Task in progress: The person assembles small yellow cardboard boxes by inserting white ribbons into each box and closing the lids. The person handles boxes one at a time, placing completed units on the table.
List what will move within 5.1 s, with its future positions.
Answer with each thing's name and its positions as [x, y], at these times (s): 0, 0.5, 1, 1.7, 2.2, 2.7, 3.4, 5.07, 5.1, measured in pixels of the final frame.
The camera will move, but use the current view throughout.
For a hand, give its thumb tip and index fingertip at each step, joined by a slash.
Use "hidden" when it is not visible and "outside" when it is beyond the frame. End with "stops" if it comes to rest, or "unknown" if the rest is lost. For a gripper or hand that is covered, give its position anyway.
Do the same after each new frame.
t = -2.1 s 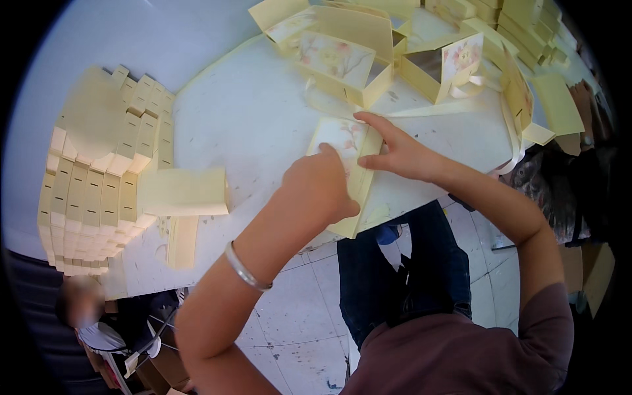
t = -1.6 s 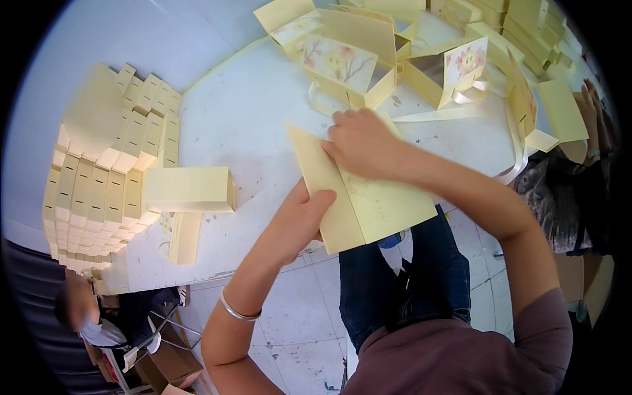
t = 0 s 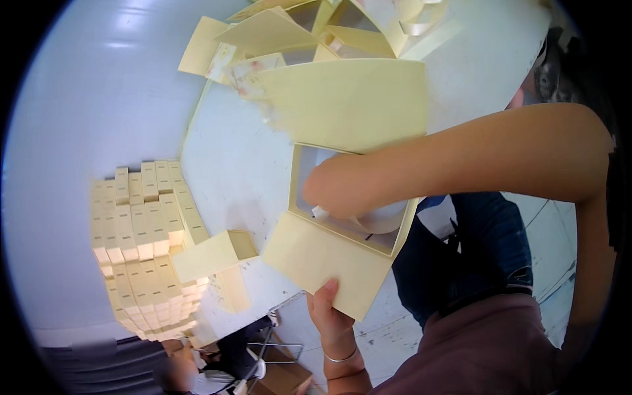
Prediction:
yellow floral cardboard box: [348, 215] [343, 217] [344, 219] [337, 222] [365, 199] [360, 179] [351, 202] [340, 215] [340, 215]
white satin ribbon: [375, 223] [376, 222] [376, 221] [369, 226] [380, 219] [321, 276] [321, 209] [326, 199] [327, 198]
left hand: [329, 282]/[320, 251] [323, 283]/[315, 254] [325, 281]/[314, 252] [310, 289]/[304, 254] [336, 227]/[317, 215] [343, 299]/[341, 302] [316, 318]/[296, 311] [347, 317]/[341, 298] [345, 318]/[339, 298]
right hand: [340, 207]/[338, 205] [335, 200]/[331, 199] [335, 200]/[330, 201] [329, 203]/[328, 203] [334, 209]/[335, 206] [320, 157]/[298, 155] [389, 207]/[383, 204] [370, 250]/[375, 249] [377, 249]/[381, 247]

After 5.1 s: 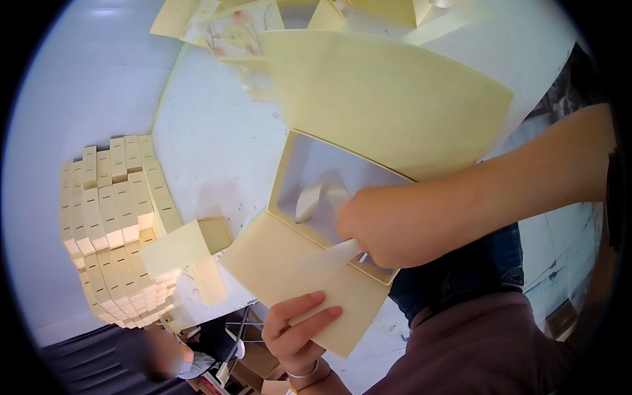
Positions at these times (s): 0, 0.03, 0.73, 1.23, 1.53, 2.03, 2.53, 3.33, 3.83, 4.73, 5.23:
yellow floral cardboard box: [331, 202] [332, 202] [327, 202] [327, 203] [325, 206] [330, 199] [332, 199] [328, 203] [309, 236] [533, 29] hidden
white satin ribbon: [328, 196] [330, 194] [336, 186] [336, 188] [322, 189] [323, 184] [326, 181] [299, 219] [328, 217] [468, 152] [569, 202]
left hand: [340, 325]/[336, 307] [339, 326]/[334, 307] [337, 315]/[326, 316] [345, 318]/[329, 315] [345, 322]/[335, 304] [343, 320]/[333, 301] [343, 322]/[334, 299] [383, 240]/[362, 236] [355, 274]/[340, 271] [362, 257]/[325, 248] [170, 252]/[159, 255]
right hand: [371, 252]/[375, 250] [380, 251]/[383, 248] [401, 234]/[400, 232] [399, 253]/[396, 249] [377, 233]/[369, 227] [368, 238]/[360, 233] [403, 236]/[397, 232] [392, 222]/[397, 206] [374, 190]/[356, 165] [560, 90]/[557, 68] [496, 168]/[487, 114]

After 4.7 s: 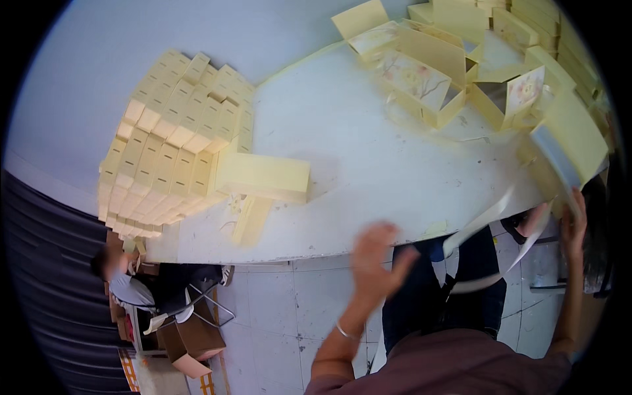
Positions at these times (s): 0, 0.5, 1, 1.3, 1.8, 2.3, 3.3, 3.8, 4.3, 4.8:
yellow floral cardboard box: [563, 158] [564, 135] [564, 135] [564, 135] [564, 135] [564, 135] hidden hidden hidden hidden
white satin ribbon: [494, 222] [542, 202] [542, 202] [542, 202] [542, 202] [542, 202] hidden hidden hidden hidden
yellow floral cardboard box: [264, 177] [271, 172] [351, 218] [359, 214] [409, 208] [406, 212] [415, 200] [445, 204] [471, 191] [447, 193]
white satin ribbon: hidden hidden hidden hidden hidden hidden [413, 204] [444, 204] [469, 193] [467, 167]
left hand: [410, 251]/[393, 230] [253, 172]/[231, 170] [429, 299]/[426, 288] [390, 254]/[357, 225] [417, 263]/[399, 210] [399, 273]/[390, 211] [351, 212]/[365, 207] [405, 230]/[375, 191] [450, 238]/[415, 194] [429, 248]/[390, 201]
right hand: [568, 207]/[571, 191] [510, 226]/[515, 196] [385, 272]/[372, 232] [393, 247]/[390, 220] [413, 194]/[422, 158] [418, 175]/[399, 168] [466, 89]/[451, 125] [429, 144]/[419, 130] [459, 156]/[461, 155] [445, 186]/[444, 182]

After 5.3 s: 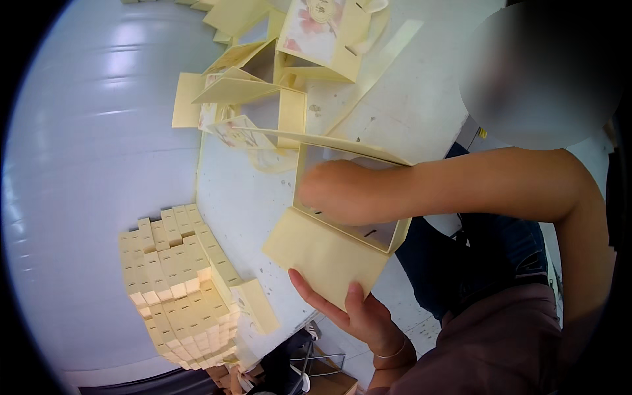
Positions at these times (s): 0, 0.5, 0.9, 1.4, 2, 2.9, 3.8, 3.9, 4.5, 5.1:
yellow floral cardboard box: [344, 212] [341, 217] [339, 220] [340, 217] [336, 219] [357, 190] [347, 200] [348, 201] [318, 235] [324, 231]
white satin ribbon: [357, 163] [371, 216] [375, 211] [373, 215] [370, 217] [382, 193] [373, 206] [377, 206] [325, 220] [331, 195]
left hand: [353, 288]/[292, 270] [352, 287]/[294, 270] [352, 287]/[293, 270] [351, 287]/[291, 270] [338, 288]/[285, 270] [319, 220]/[319, 217] [331, 287]/[303, 282] [331, 289]/[298, 286] [340, 291]/[328, 295] [337, 291]/[327, 295]
right hand: [326, 205]/[327, 204] [331, 204]/[332, 202] [336, 199]/[332, 198] [326, 198]/[322, 199] [322, 202]/[320, 201] [338, 199]/[328, 197] [319, 192]/[330, 181] [319, 191]/[328, 183] [363, 238]/[362, 233] [370, 242]/[368, 237]

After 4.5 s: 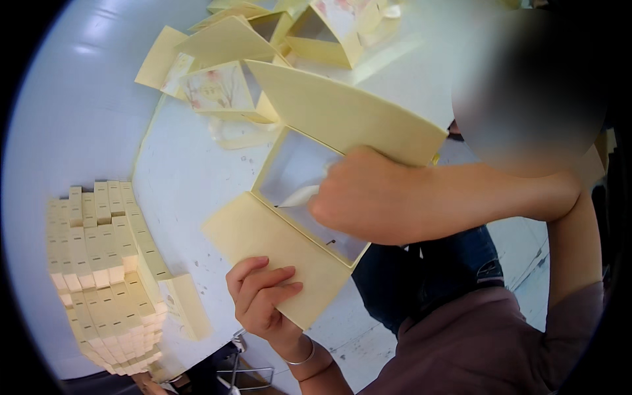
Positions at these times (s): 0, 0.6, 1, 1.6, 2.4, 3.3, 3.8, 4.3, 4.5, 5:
yellow floral cardboard box: [311, 197] [315, 197] [314, 198] [316, 196] [307, 200] [311, 196] [412, 115] outside outside outside
white satin ribbon: [301, 196] [309, 170] [310, 170] [311, 168] [305, 172] [303, 199] [401, 212] [469, 52] [478, 58] [478, 58]
yellow floral cardboard box: [186, 306] [186, 306] [186, 306] [186, 306] [186, 306] [186, 306] [186, 306] [186, 306] [186, 306] [204, 277]
left hand: [310, 284]/[296, 288] [306, 284]/[293, 289] [307, 284]/[295, 289] [308, 284]/[294, 287] [321, 261]/[300, 249] [331, 297]/[306, 297] [414, 247]/[409, 235] [347, 217]/[328, 205] [243, 278]/[211, 280] [231, 303]/[194, 297]
right hand: [344, 220]/[343, 215] [348, 227]/[345, 222] [350, 223]/[348, 220] [351, 226]/[352, 223] [347, 229]/[342, 232] [378, 262]/[357, 226] [458, 174]/[444, 159] [490, 35]/[482, 6] [502, 53]/[501, 24] [316, 199]/[274, 181]

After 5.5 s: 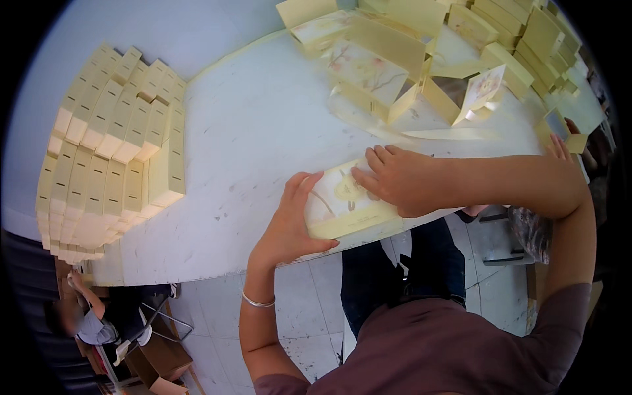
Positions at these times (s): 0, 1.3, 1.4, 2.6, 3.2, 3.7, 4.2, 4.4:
yellow floral cardboard box: [354, 200] [386, 204] [385, 204] [389, 190] stops
white satin ribbon: hidden [383, 200] [383, 202] [458, 187] [379, 194] [370, 181] [396, 186] [425, 190]
left hand: [332, 242]/[318, 176] [334, 178]/[334, 177] [339, 176]/[337, 175] [352, 220]/[351, 223] [379, 205]/[373, 202] [363, 189]/[354, 189] [349, 199]/[340, 179] [369, 234]/[362, 176]
right hand: [396, 198]/[363, 172] [459, 279]/[447, 276] [467, 261]/[452, 257] [542, 160]/[532, 140] [396, 207]/[378, 181] [381, 186]/[369, 184] [361, 181]/[359, 202] [364, 175]/[365, 177]

